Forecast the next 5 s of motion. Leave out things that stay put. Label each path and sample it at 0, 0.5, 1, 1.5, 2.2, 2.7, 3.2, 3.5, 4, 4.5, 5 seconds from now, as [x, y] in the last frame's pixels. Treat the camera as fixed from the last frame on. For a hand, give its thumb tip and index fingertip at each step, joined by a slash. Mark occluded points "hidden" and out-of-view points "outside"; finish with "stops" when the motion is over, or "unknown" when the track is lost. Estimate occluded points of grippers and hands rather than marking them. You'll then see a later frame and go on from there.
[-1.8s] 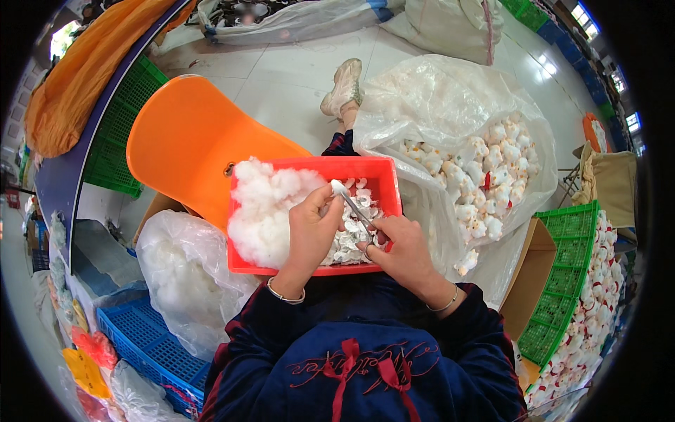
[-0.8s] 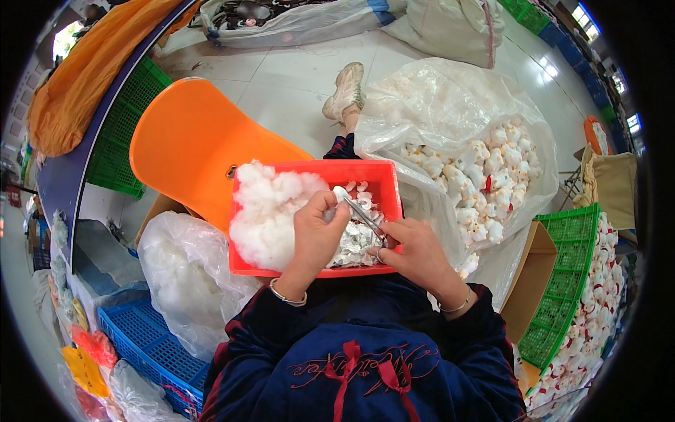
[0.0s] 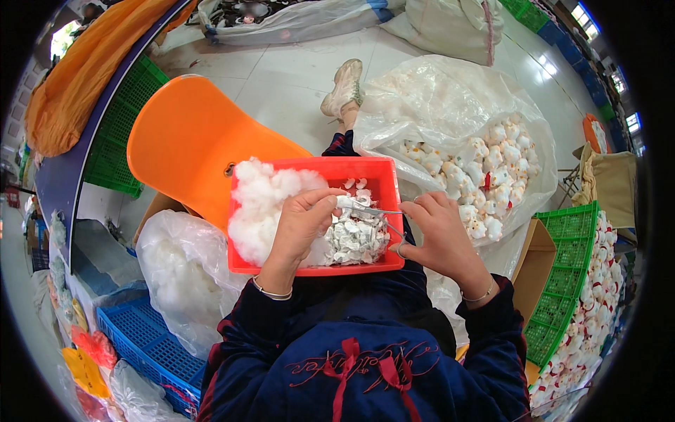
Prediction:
metal forceps: [374, 212] [376, 214] [379, 225] [393, 200] [390, 194] [384, 186] [382, 182] [374, 184] [358, 202] [361, 206] [364, 210]
small white fabric piece: [344, 202] [346, 202] [355, 217] [375, 220] [378, 215] [373, 216] [372, 210] [353, 194] [324, 181] [330, 190] [333, 197]
left hand: [334, 199]/[343, 193] [336, 200]/[344, 197] [348, 217]/[355, 219] [364, 221]/[370, 216] [371, 224]/[370, 212] [368, 221]/[372, 223] [368, 217]/[373, 222] [348, 196]/[353, 198] [318, 186]/[325, 175] [324, 192]/[329, 186] [327, 197]/[334, 194]
right hand: [403, 246]/[403, 211] [408, 240]/[404, 218] [404, 246]/[401, 227] [381, 227]/[387, 219] [372, 218]/[378, 209] [373, 220]/[377, 210] [373, 214]/[379, 206] [371, 222]/[377, 207] [369, 235]/[374, 214] [382, 236]/[385, 215] [387, 240]/[391, 221]

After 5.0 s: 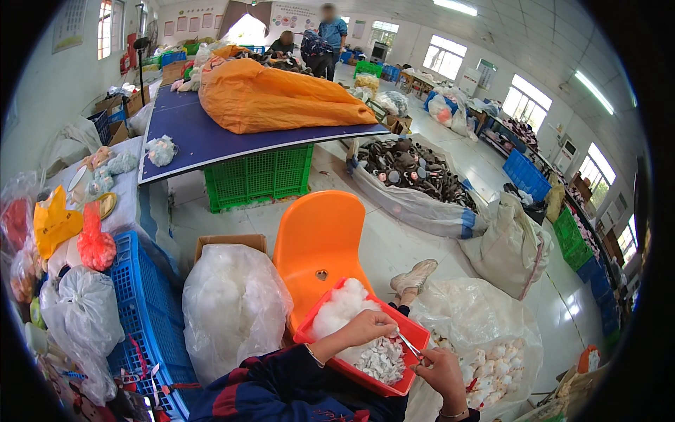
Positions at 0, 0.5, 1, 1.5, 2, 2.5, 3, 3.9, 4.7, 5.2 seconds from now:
metal forceps: [409, 346] [408, 355] [406, 355] [403, 357] [397, 356] [393, 349] [398, 348] [427, 341] [425, 347] [426, 347]
small white fabric piece: [395, 330] [396, 339] [394, 339] [392, 340] [393, 329] [399, 320] [398, 323] [407, 358] stops
left hand: [394, 328]/[395, 330] [394, 335]/[395, 337] [391, 336]/[391, 337] [390, 337]/[391, 340] [392, 328]/[392, 325] [397, 324]/[397, 320] [398, 321]/[398, 324] [405, 359]/[405, 358] [406, 362]/[398, 365] [404, 363]/[403, 361]
right hand: [412, 369]/[420, 360] [410, 376]/[419, 367] [407, 378]/[419, 369] [403, 378]/[412, 372] [391, 376]/[394, 377] [382, 363]/[381, 368] [387, 370]/[396, 370] [406, 359]/[410, 356] stops

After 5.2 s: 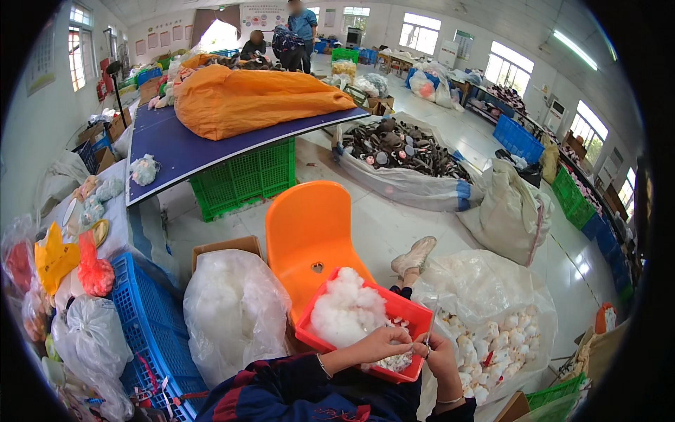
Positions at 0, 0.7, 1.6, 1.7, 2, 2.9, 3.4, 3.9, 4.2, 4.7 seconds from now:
metal forceps: [430, 329] [433, 328] [437, 324] [437, 323] [439, 325] [440, 321] stops

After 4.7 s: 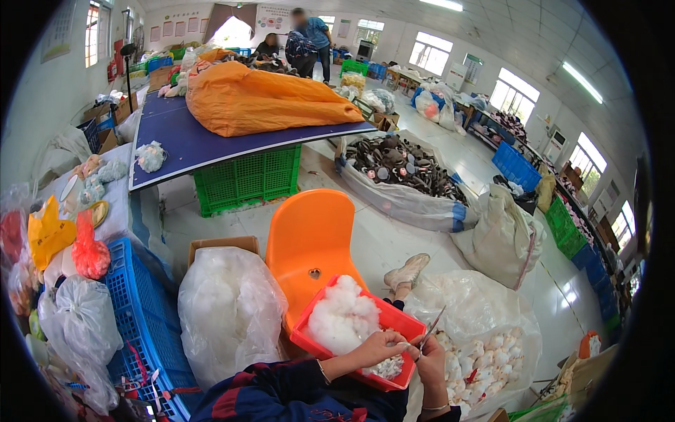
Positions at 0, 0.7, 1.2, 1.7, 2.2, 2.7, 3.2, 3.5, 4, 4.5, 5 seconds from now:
metal forceps: [430, 330] [452, 344] [437, 344] [433, 347] [423, 340] [402, 332] [400, 335] [402, 336] [390, 337] [375, 339] [376, 339]
small white fabric piece: [406, 345] [378, 322] [390, 329] hidden hidden hidden hidden hidden hidden hidden hidden
small white fabric piece: hidden hidden hidden hidden [381, 333] [383, 341] [382, 342] [382, 343] [378, 336] [369, 318] [372, 318]
left hand: [405, 346]/[403, 345] [375, 320]/[377, 318] [386, 328]/[386, 327] [369, 335]/[372, 328] [382, 338]/[380, 333] [381, 341]/[380, 343] [379, 340]/[378, 342] [380, 339]/[380, 343] [375, 329]/[375, 333] [366, 314]/[366, 316] [368, 313]/[368, 316]
right hand: [408, 347]/[412, 344] [439, 356]/[434, 357] [427, 352]/[421, 355] [423, 356]/[418, 357] [410, 349]/[413, 346] [382, 344]/[387, 342] [383, 345]/[389, 342] [384, 347]/[389, 342] [380, 351]/[386, 345] [375, 358]/[378, 350] [374, 358]/[380, 351]

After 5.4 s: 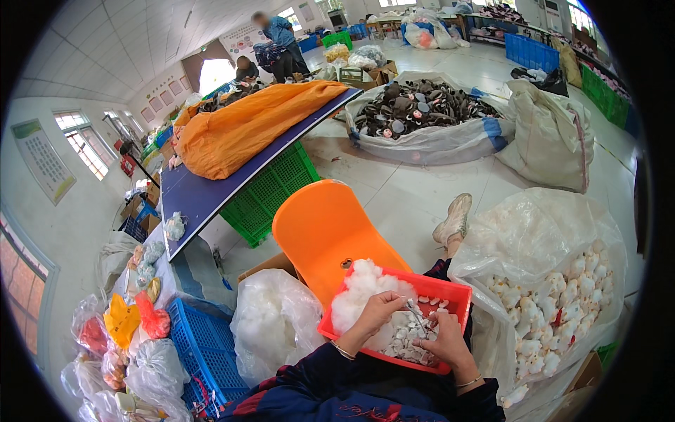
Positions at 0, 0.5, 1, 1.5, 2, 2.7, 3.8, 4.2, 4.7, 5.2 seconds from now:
right hand: [416, 341]/[429, 318] [419, 341]/[427, 332] [417, 341]/[424, 332] [418, 341]/[425, 333] [419, 342]/[425, 334] [421, 338]/[427, 327] [414, 346]/[421, 336] [410, 348]/[423, 333] [416, 348]/[426, 340] [412, 351]/[423, 334]

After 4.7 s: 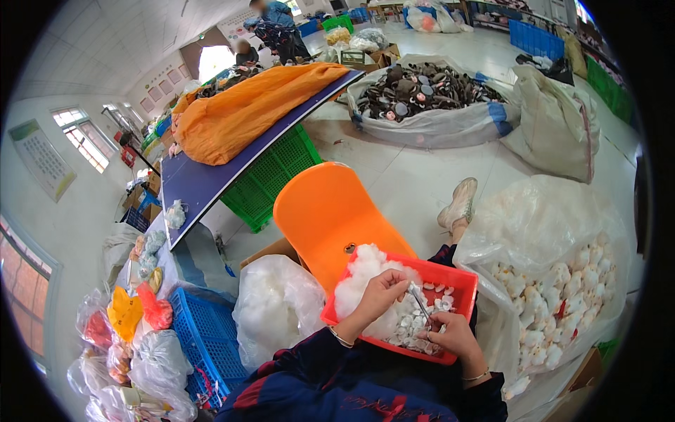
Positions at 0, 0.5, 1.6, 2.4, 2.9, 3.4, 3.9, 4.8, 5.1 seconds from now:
metal forceps: [423, 308] [423, 310] [421, 328] [416, 336] [421, 341] [425, 344] [434, 331] [431, 320] [431, 322]
small white fabric piece: [411, 286] [413, 291] [410, 316] [396, 322] [396, 321] [407, 328] [413, 305] [411, 297] [412, 299]
left hand: [407, 282]/[408, 283] [408, 290]/[407, 289] [408, 313]/[408, 316] [392, 324]/[391, 324] [385, 314]/[387, 313] [401, 328]/[404, 329] [410, 309]/[411, 308] [409, 298]/[412, 294] [410, 302]/[414, 297]
right hand: [422, 337]/[431, 329] [417, 340]/[428, 323] [423, 345]/[427, 334] [422, 359]/[428, 353] [431, 366]/[435, 361] [433, 367]/[435, 362] [438, 356]/[441, 350] [439, 348]/[449, 332] [439, 346]/[446, 334]

